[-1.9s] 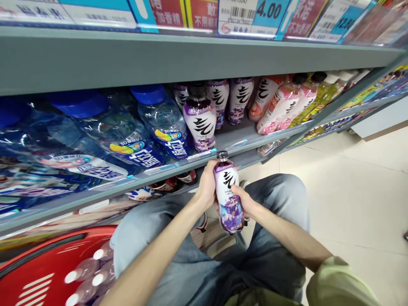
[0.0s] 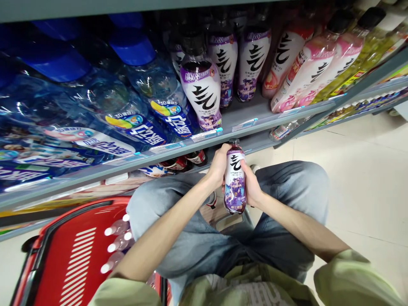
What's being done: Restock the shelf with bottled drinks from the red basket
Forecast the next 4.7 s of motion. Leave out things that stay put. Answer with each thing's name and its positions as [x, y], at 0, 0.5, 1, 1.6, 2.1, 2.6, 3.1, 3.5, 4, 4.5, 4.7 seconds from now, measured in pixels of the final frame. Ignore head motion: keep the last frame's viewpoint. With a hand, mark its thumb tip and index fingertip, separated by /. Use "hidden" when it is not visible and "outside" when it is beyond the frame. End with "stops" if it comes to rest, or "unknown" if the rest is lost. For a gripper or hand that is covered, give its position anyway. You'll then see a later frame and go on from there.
purple and white label drink bottle: [235, 178] [234, 179] [243, 182] [231, 179] [239, 187] [233, 185] [232, 186] [231, 183] [231, 184] [236, 195] [235, 193]
right hand: [238, 160]/[224, 172] [238, 159]/[223, 171] [253, 155]/[225, 182] [237, 161]/[222, 178] [247, 164]/[226, 192] [238, 161]/[224, 188] [234, 164]/[222, 187] [232, 169]/[222, 183] [232, 170]/[222, 184] [249, 173]/[219, 194] [243, 172]/[218, 192]

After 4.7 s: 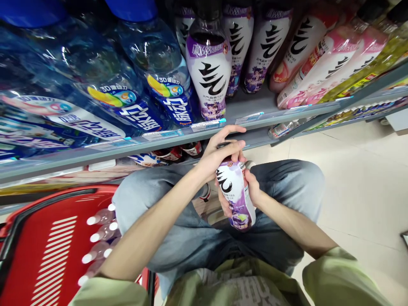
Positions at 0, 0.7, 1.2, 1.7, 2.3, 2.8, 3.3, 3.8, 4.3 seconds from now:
purple and white label drink bottle: [235, 190] [234, 184] [234, 184] [234, 184] [235, 184] [235, 183] [238, 173] [251, 168] [298, 118]
left hand: [248, 143]/[246, 132] [247, 144]/[240, 135] [246, 143]/[240, 135] [246, 142]/[240, 135] [246, 142]/[239, 134] [247, 143]/[239, 133] [250, 145]/[242, 133] [256, 139]/[248, 125] [280, 159]/[264, 120]
right hand: [244, 168]/[216, 187] [242, 155]/[216, 181] [241, 157]/[218, 183] [241, 157]/[214, 185] [241, 156]/[214, 182] [242, 157]/[216, 183] [249, 153]/[224, 174] [240, 176]/[237, 164] [316, 107]/[285, 107]

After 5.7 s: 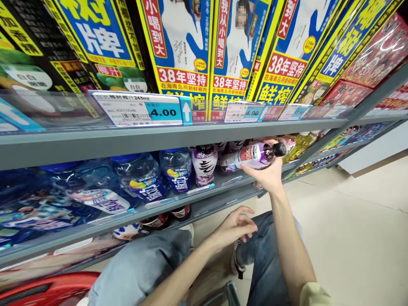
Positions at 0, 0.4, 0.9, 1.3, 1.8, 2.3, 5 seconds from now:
purple and white label drink bottle: [252, 156] [234, 159] [230, 159] stops
left hand: [262, 228]/[255, 215] [262, 233]/[258, 221] [259, 243]/[258, 230] [256, 243]/[255, 232] [251, 258]/[242, 268] outside unknown
right hand: [241, 165]/[260, 142] [224, 167]/[237, 144] [230, 179]/[232, 163] [228, 178]/[230, 162] [238, 171]/[240, 166] [221, 207]/[222, 210] outside

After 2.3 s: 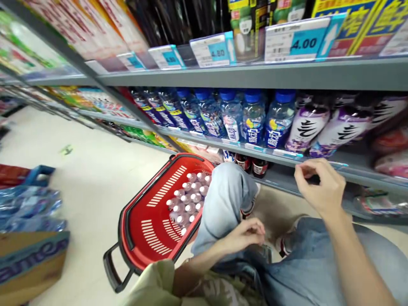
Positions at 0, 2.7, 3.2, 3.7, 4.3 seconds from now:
purple and white label drink bottle: hidden hidden hidden [175, 227] [206, 181]
right hand: [300, 168]/[300, 169] [232, 210]/[222, 195] [235, 210]/[223, 194] [237, 210]/[224, 195] [229, 216]/[236, 180]

